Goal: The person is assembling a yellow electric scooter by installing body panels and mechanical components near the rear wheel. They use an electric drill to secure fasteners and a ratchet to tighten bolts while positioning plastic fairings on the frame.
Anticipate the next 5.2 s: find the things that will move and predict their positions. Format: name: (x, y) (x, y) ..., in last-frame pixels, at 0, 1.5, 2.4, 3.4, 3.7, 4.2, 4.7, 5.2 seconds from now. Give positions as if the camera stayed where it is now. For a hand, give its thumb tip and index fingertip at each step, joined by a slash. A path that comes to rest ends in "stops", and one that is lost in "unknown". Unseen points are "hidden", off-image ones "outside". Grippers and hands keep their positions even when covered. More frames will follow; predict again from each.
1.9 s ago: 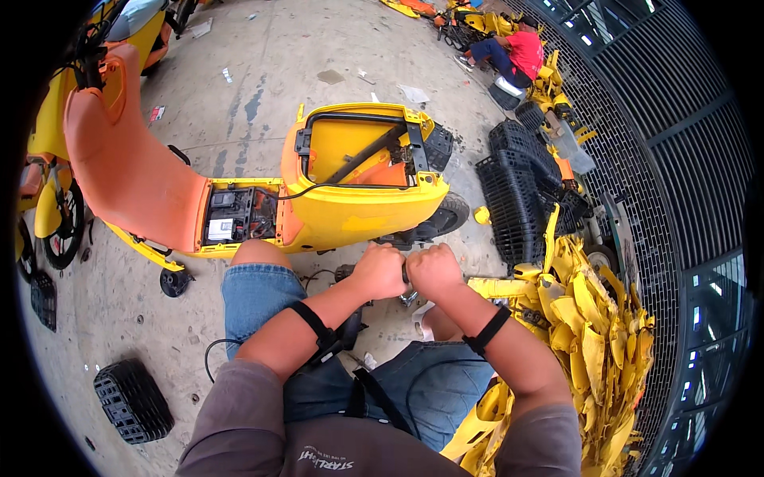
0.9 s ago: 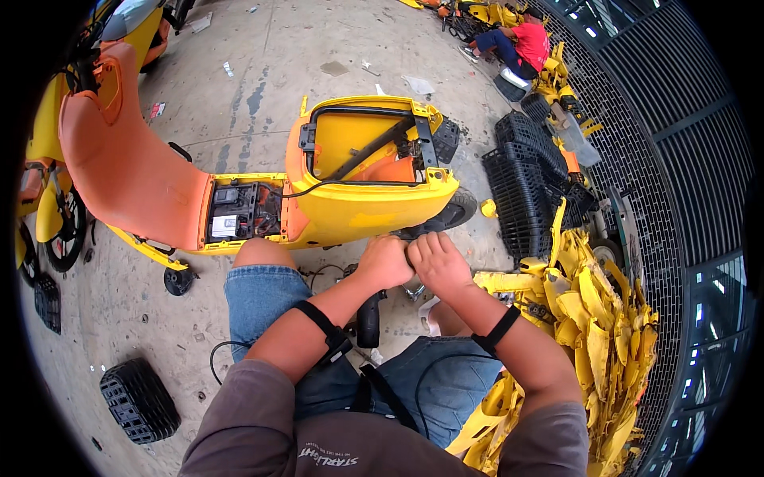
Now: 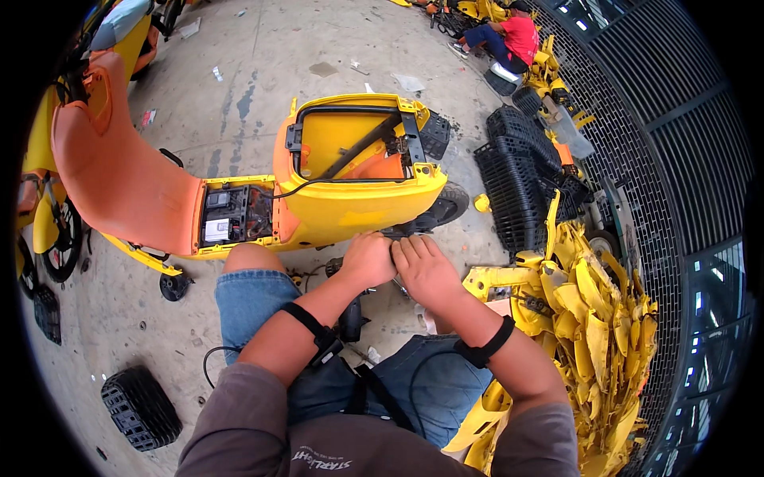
black cordless drill: (351, 310) (367, 285) (365, 285) (384, 298) (394, 305) (385, 308) (389, 303) (392, 300)
small metal drill bit: hidden hidden hidden hidden hidden hidden (405, 249) (430, 257)
left hand: (392, 262)/(386, 258) (392, 270)/(384, 262) (391, 273)/(384, 262) (404, 286)/(407, 274) (410, 287)/(411, 275) (406, 289)/(405, 257) (401, 282)/(405, 246) (407, 282)/(405, 266)
right hand: (407, 267)/(404, 252) (422, 251)/(416, 256) (422, 262)/(422, 253) (408, 265)/(396, 260) (400, 270)/(388, 259) (386, 274)/(376, 267) (414, 246)/(406, 244) (435, 260)/(434, 246)

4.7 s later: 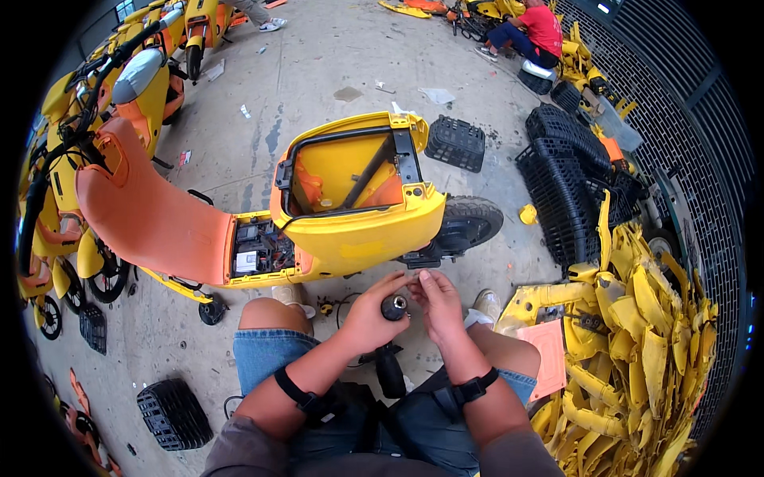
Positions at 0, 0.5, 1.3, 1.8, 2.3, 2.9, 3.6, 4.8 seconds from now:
black cordless drill: (389, 340) (392, 336) (391, 335) (384, 327) (368, 304) (370, 322) (374, 334) (371, 319)
small metal drill bit: (413, 279) (431, 291) (399, 305) (383, 287) (370, 279) (371, 288) (374, 310) (360, 301)
left hand: (404, 317)/(409, 277) (411, 317)/(409, 299) (407, 317)/(402, 303) (395, 298)/(387, 293) (375, 287)/(364, 284) (380, 295)/(370, 288) (389, 316)/(386, 307) (384, 297)/(375, 298)
right hand: (425, 275)/(418, 273) (436, 294)/(436, 277) (400, 316)/(404, 304) (375, 337)/(375, 316) (356, 332)/(373, 311) (359, 335)/(366, 320) (364, 342)/(361, 347) (361, 336)/(379, 317)

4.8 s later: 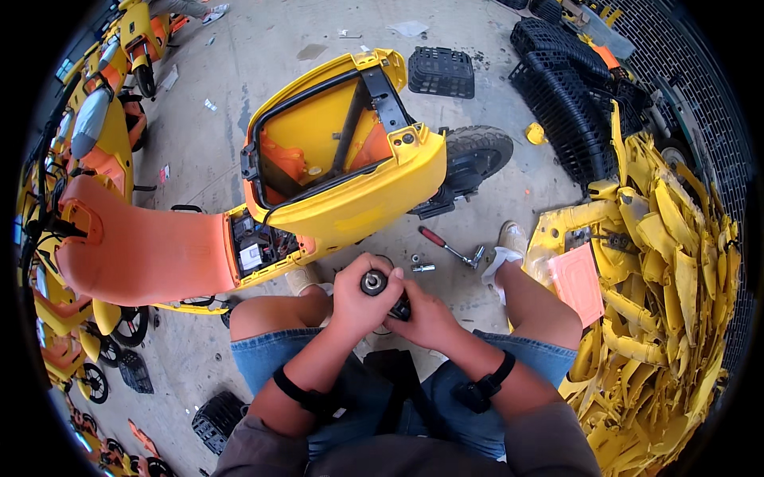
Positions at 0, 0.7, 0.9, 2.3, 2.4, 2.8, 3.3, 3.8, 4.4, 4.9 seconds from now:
black cordless drill: (389, 298) (383, 321) (384, 321) (387, 318) (387, 319) (386, 314) (386, 315) (389, 303) (529, 230) (460, 254)
small metal drill bit: (372, 281) (365, 308) (367, 307) (367, 288) (367, 288) (368, 277) (364, 280) hidden hidden (456, 213)
left hand: (397, 273)/(388, 278) (394, 302)/(383, 305) (397, 302)/(384, 302) (399, 288)/(387, 290) (398, 286)/(386, 290) (395, 275)/(384, 282) (393, 276)/(382, 281) (304, 259)/(325, 268) (327, 188)/(318, 160) (321, 143)/(317, 155)
right hand: (384, 317)/(399, 290) (384, 333)/(386, 286) (384, 331)/(386, 284) (382, 330)/(382, 286) (380, 331)/(381, 287) (379, 328)/(383, 285) (378, 330)/(385, 283) (395, 317)/(361, 318) (528, 235)/(514, 228) (461, 256)/(449, 254)

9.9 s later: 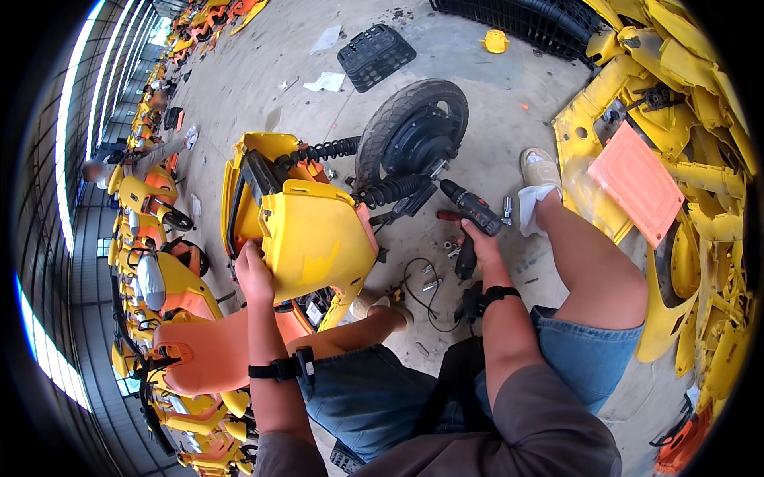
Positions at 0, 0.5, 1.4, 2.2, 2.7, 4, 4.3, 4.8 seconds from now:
black cordless drill: (472, 215) (470, 215) (479, 228) (504, 274) (500, 284) (472, 222) (466, 219) (470, 216)
left hand: (247, 243)/(265, 241) (248, 243)/(266, 242) (257, 239)/(275, 241) (264, 237)/(275, 240) (268, 238)/(281, 242) (262, 240)/(275, 239) (257, 240)/(269, 241) (256, 238)/(267, 239)
right hand: (464, 221)/(463, 219) (462, 226)/(460, 228) (477, 235)/(477, 229) (499, 267)/(497, 269) (498, 272)/(498, 274) (476, 226)/(465, 226) stops

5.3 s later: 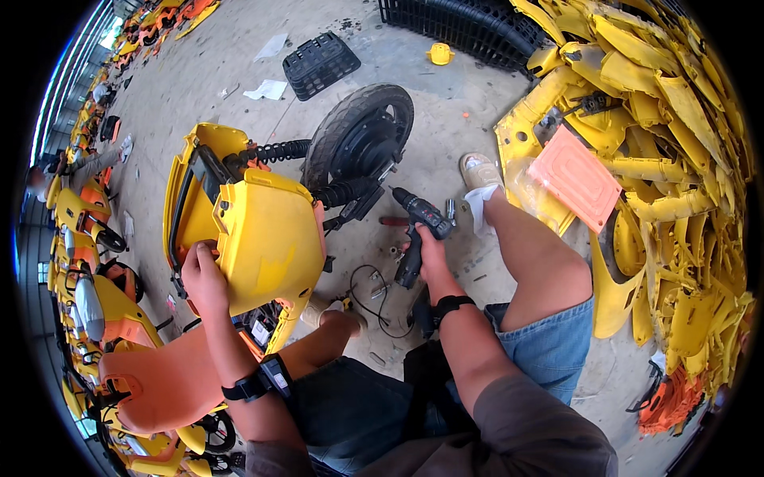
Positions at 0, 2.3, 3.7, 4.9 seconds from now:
black cordless drill: (419, 221) (453, 280) stops
left hand: (201, 245)/(213, 246) (194, 291)/(207, 287) (188, 301)/(194, 287) (185, 285)/(198, 278)
right hand: (419, 225)/(414, 225) (487, 180)/(493, 177) stops

